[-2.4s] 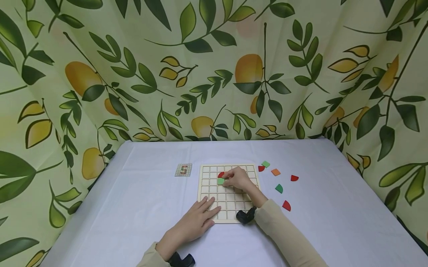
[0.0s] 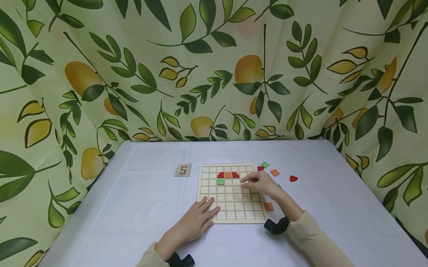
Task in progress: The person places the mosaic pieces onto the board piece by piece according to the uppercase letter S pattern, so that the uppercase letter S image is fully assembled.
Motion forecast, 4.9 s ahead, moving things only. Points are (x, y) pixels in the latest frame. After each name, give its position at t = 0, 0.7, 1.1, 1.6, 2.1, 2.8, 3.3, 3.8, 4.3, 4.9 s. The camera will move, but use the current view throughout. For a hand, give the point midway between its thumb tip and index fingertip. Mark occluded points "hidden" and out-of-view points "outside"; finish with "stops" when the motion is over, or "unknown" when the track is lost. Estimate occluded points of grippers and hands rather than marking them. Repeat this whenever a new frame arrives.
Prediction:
dark green quarter-circle tile: (279, 186) (279, 186) (279, 186) (279, 186) (279, 189) (276, 191) (276, 191) (274, 191) (270, 191) (265, 192)
right hand: (244, 186) (259, 190) (267, 191) (275, 193) (281, 192) (281, 194) (280, 193) (278, 194) (273, 194) (268, 195)

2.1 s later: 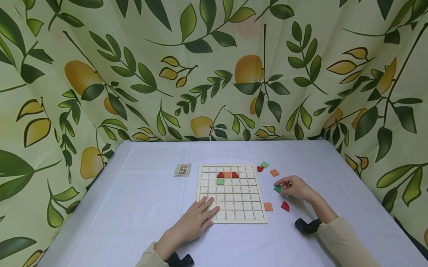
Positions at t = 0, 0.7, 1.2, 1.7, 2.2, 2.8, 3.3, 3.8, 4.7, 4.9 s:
dark green quarter-circle tile: (278, 189) (276, 191) (276, 191) (274, 191) (270, 191) (264, 192) (260, 189) (255, 187) (245, 188) (243, 188)
right hand: (281, 192) (281, 194) (279, 193) (278, 194) (273, 194) (267, 195) (263, 193) (258, 189) (248, 190) (246, 190)

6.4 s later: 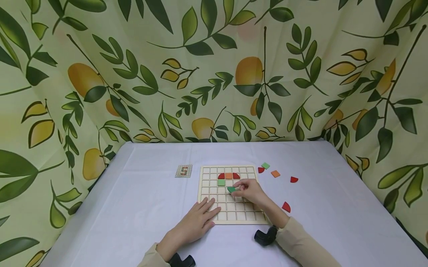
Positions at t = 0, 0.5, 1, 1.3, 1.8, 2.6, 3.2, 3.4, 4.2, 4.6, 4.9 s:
dark green quarter-circle tile: (231, 189) (227, 189) (224, 188) stops
right hand: (234, 192) (230, 191) (226, 191) (225, 192) (224, 193) (226, 192) (226, 192) (226, 192) (226, 193) (229, 195) (232, 196)

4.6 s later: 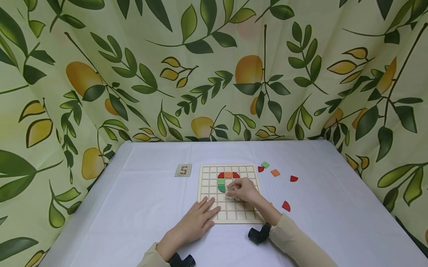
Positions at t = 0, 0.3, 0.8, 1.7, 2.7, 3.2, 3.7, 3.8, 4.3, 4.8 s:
orange square tile: (271, 204) (271, 204) (271, 204) (271, 204) (271, 204) (270, 206) (269, 206) (269, 205) (269, 201) (264, 198)
right hand: (229, 194) (232, 195) (240, 198) (258, 199) (272, 207) (274, 210) (274, 210) (274, 209) (273, 204) (269, 200)

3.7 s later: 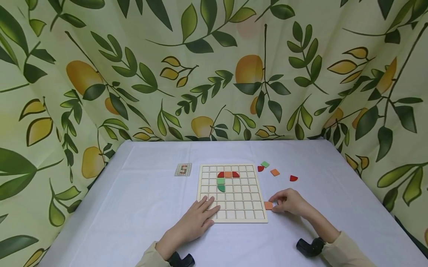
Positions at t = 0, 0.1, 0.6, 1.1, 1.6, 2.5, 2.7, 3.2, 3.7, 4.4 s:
orange square tile: (269, 205) (269, 205) (268, 200) (263, 198) (260, 195) (250, 191) (249, 190) (244, 190) (239, 189) (231, 188)
right hand: (274, 209) (274, 209) (273, 204) (268, 200) (265, 198) (255, 194) (254, 193) (248, 191) (243, 190) (235, 190)

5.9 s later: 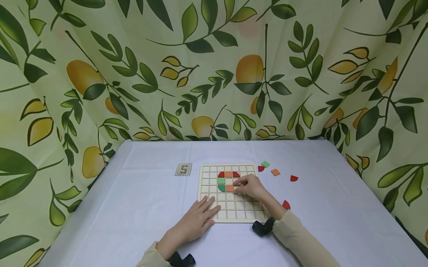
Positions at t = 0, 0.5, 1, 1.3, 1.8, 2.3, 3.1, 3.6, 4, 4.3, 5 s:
red quarter-circle tile: (286, 205) (286, 205) (286, 205) (286, 205) (286, 205) (286, 205) (286, 205) (284, 205) (281, 202) (279, 201) (271, 196)
right hand: (235, 190) (242, 190) (254, 190) (262, 194) (274, 200) (284, 205) (289, 209) (288, 209) (286, 207) (283, 204) (274, 200)

